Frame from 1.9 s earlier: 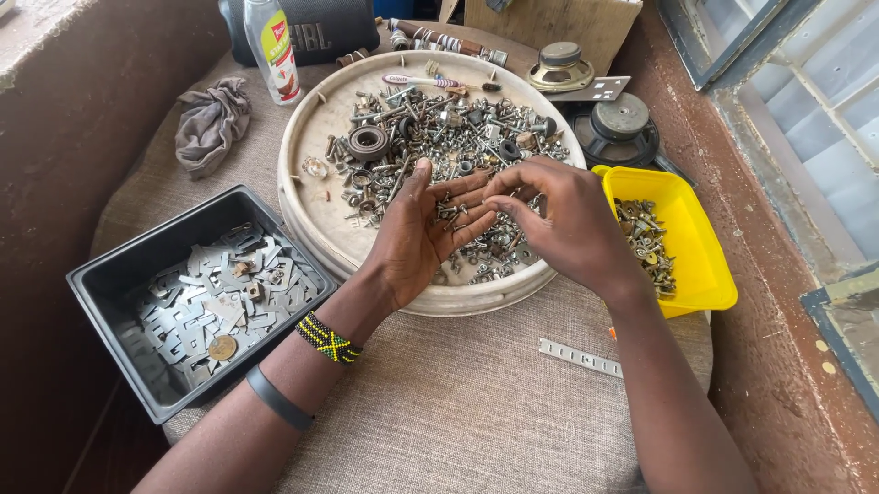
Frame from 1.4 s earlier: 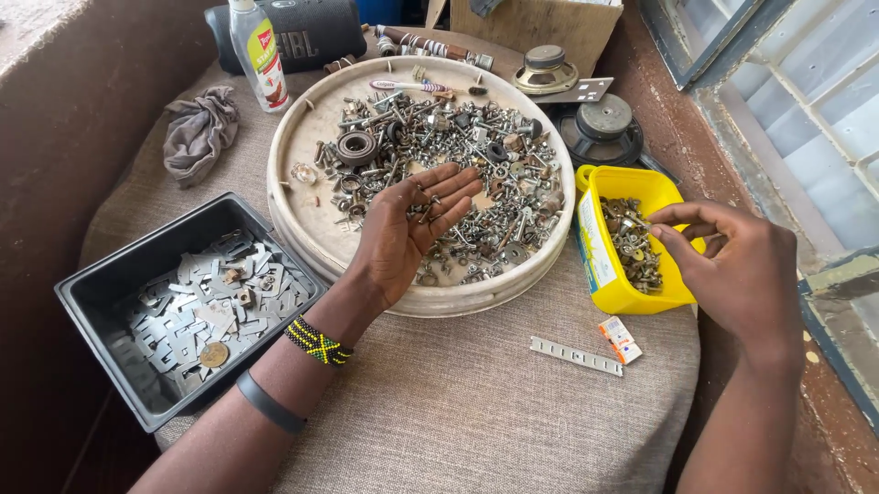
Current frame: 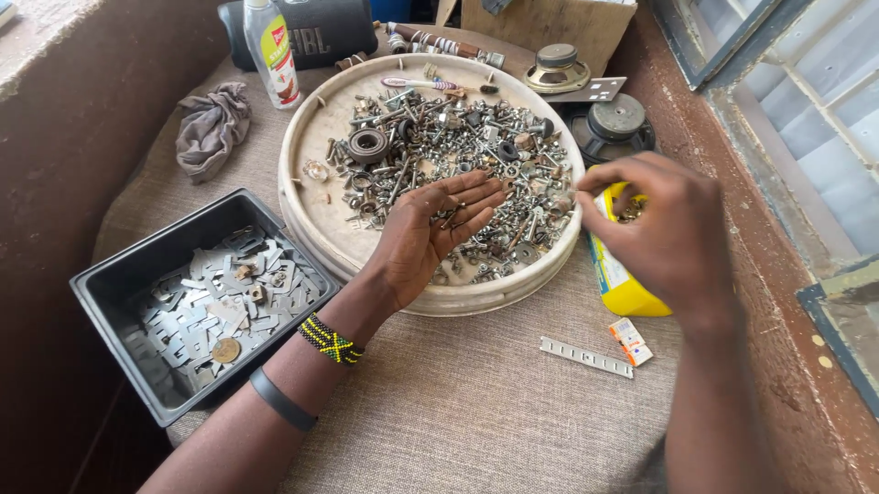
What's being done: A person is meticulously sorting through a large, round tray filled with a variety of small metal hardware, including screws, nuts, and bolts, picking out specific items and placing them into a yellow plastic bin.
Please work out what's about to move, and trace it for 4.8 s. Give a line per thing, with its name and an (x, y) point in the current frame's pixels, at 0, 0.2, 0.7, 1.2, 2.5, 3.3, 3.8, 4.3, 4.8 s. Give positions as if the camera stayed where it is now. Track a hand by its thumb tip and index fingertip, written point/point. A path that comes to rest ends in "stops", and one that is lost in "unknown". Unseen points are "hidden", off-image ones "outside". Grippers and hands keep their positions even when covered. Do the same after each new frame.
small brass screw: hidden hidden hidden (462, 205) (468, 209) (655, 225) hidden hidden hidden
left hand: (453, 201)/(486, 175) (463, 203)/(486, 177) (453, 180)/(490, 183) (432, 171)/(477, 185) (414, 158)/(486, 177) (423, 157)/(493, 179) (416, 158)/(490, 181) (421, 159)/(491, 181) (425, 158)/(500, 183)
right hand: (578, 197)/(578, 190) (664, 215)/(663, 212) (493, 216)/(492, 188) (476, 209)/(475, 204) (469, 222)/(474, 201) (665, 236)/(670, 234) (449, 244)/(460, 207) (473, 226)/(468, 193) (662, 227)/(665, 207)

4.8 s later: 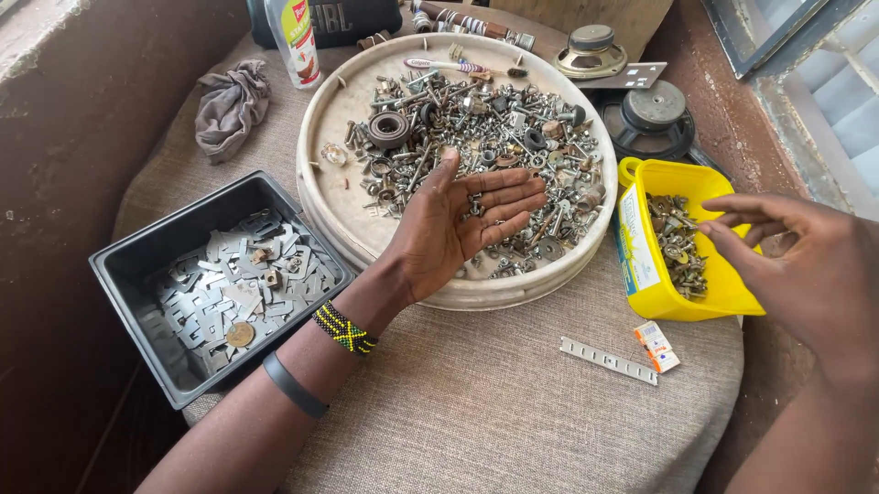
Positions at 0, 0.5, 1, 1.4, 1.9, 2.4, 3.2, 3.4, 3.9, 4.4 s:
left hand: (453, 145)/(530, 174) (455, 149)/(529, 174) (460, 154)/(523, 178) (460, 150)/(530, 175) (453, 146)/(524, 174) (436, 143)/(512, 165) (472, 156)/(528, 170) (465, 153)/(522, 166) (457, 156)/(515, 165) (467, 171)/(520, 171)
right hand: (705, 227)/(709, 205) (510, 234)/(509, 200) (482, 224)/(481, 201) (517, 208)/(525, 195) (698, 216)/(703, 198) (468, 239)/(469, 213) (676, 221)/(663, 212) (534, 239)/(537, 211) (493, 221)/(497, 221) (682, 203)/(679, 187)

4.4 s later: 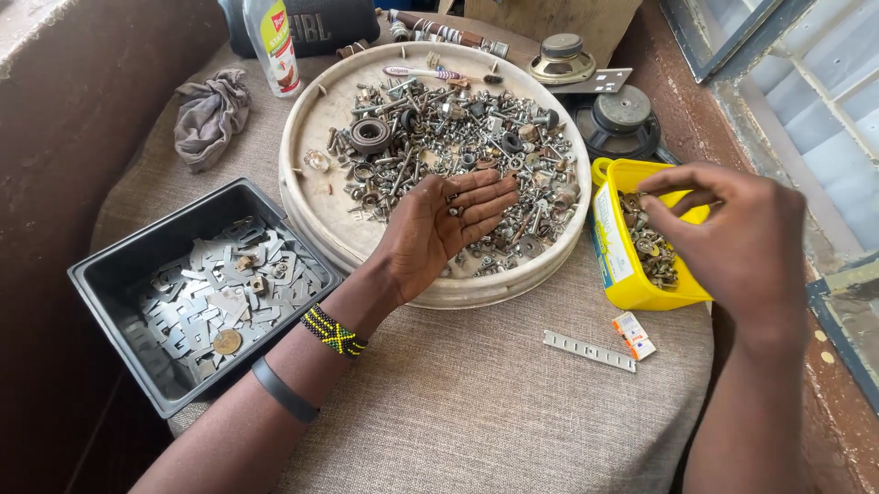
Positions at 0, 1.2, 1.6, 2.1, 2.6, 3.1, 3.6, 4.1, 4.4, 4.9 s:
small brass screw: hidden hidden (463, 211) (664, 210) hidden hidden hidden hidden hidden hidden
left hand: (446, 174)/(497, 173) (445, 167)/(489, 180) (462, 184)/(496, 181) (471, 197)/(502, 179) (465, 177)/(500, 169) (461, 185)/(488, 184) (463, 173)/(502, 171) (446, 163)/(497, 170) (428, 154)/(492, 175) (441, 164)/(500, 181)
right hand: (648, 199)/(645, 184) (458, 220)/(456, 196) (470, 224)/(473, 204) (674, 216)/(675, 206) (485, 243)/(483, 208) (463, 222)/(458, 216) (651, 204)/(660, 176) (525, 232)/(522, 207) (471, 204)/(450, 177) (474, 207)/(470, 198)

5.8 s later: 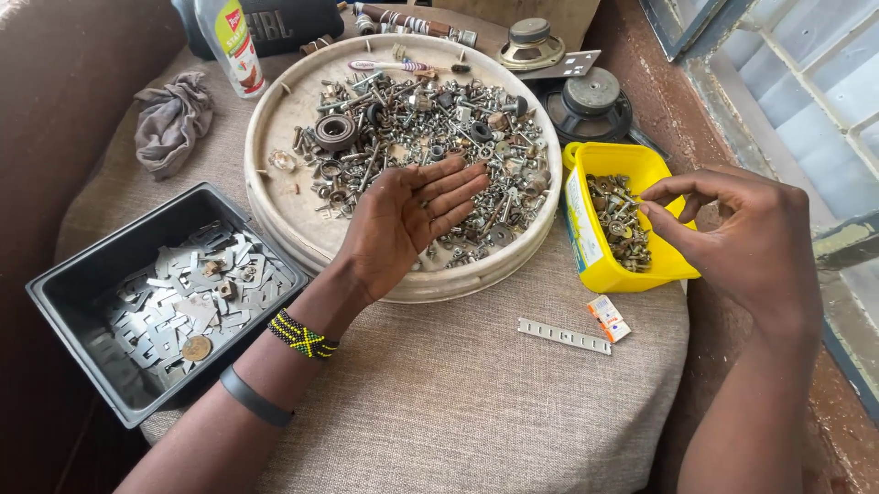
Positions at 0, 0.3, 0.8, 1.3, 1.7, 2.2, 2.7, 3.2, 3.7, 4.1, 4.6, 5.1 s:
dark round knob: hidden hidden hidden hidden hidden (365, 222) hidden hidden hidden hidden (331, 217) (319, 218)
left hand: (418, 170)/(464, 157) (398, 151)/(463, 155) (390, 152)/(459, 165) (397, 151)/(466, 161) (375, 141)/(435, 140) (303, 128)/(338, 107) (371, 161)/(390, 141) (436, 214)/(429, 184) (365, 211)/(378, 186) (366, 214)/(375, 188) (415, 210)/(410, 205) (414, 199)/(419, 173)
right hand: (648, 207)/(651, 197) (533, 205)/(534, 187) (424, 227)/(422, 199) (543, 183)/(550, 180) (663, 206)/(664, 193) (448, 294)/(422, 241) (417, 268)/(402, 229) (263, 362)/(178, 335) (427, 250)/(418, 206) (444, 229)/(431, 204) (402, 218)/(378, 184) (352, 225)/(324, 212)

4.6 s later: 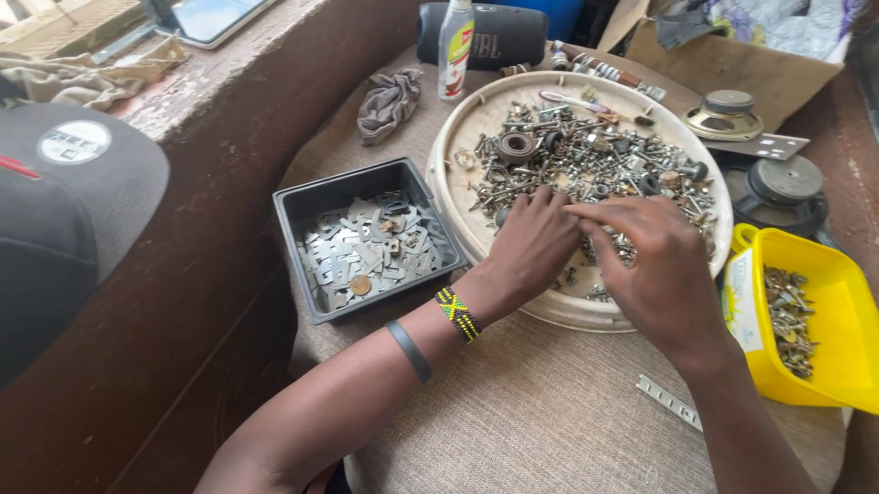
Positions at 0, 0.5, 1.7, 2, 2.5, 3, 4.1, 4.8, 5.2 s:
left hand: (571, 234)/(567, 228) (584, 224)/(595, 202) (578, 244)/(562, 212) (572, 244)/(561, 209) (573, 250)/(565, 215) (561, 249)/(580, 233) (514, 187)/(532, 172) (522, 200)/(538, 187) (528, 219)/(543, 203)
right hand: (583, 236)/(576, 200) (543, 227)/(519, 209) (591, 229)/(593, 197) (587, 199)/(587, 189) (636, 175)/(629, 178) (630, 209)/(634, 213) (553, 270)/(568, 199) (560, 269)/(565, 206) (561, 267)/(566, 210)

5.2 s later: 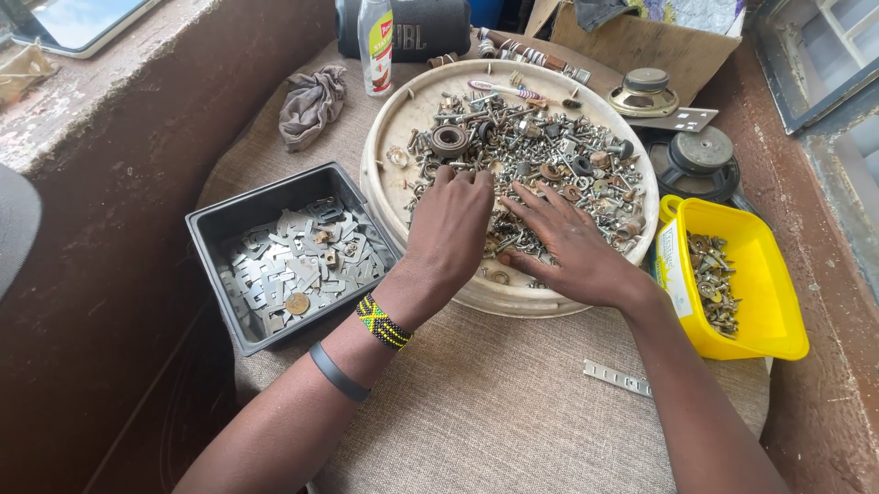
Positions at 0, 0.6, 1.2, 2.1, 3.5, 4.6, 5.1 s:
left hand: (464, 213)/(476, 195) (465, 220)/(475, 204) (470, 226)/(480, 210) (467, 230)/(478, 214) (492, 213)/(515, 210) (485, 218)/(507, 209) (487, 223)/(507, 215)
right hand: (499, 258)/(500, 200) (505, 254)/(501, 201) (509, 233)/(504, 187) (573, 187)/(567, 162) (575, 199)/(561, 172) (565, 247)/(558, 228) (557, 223)/(556, 200)

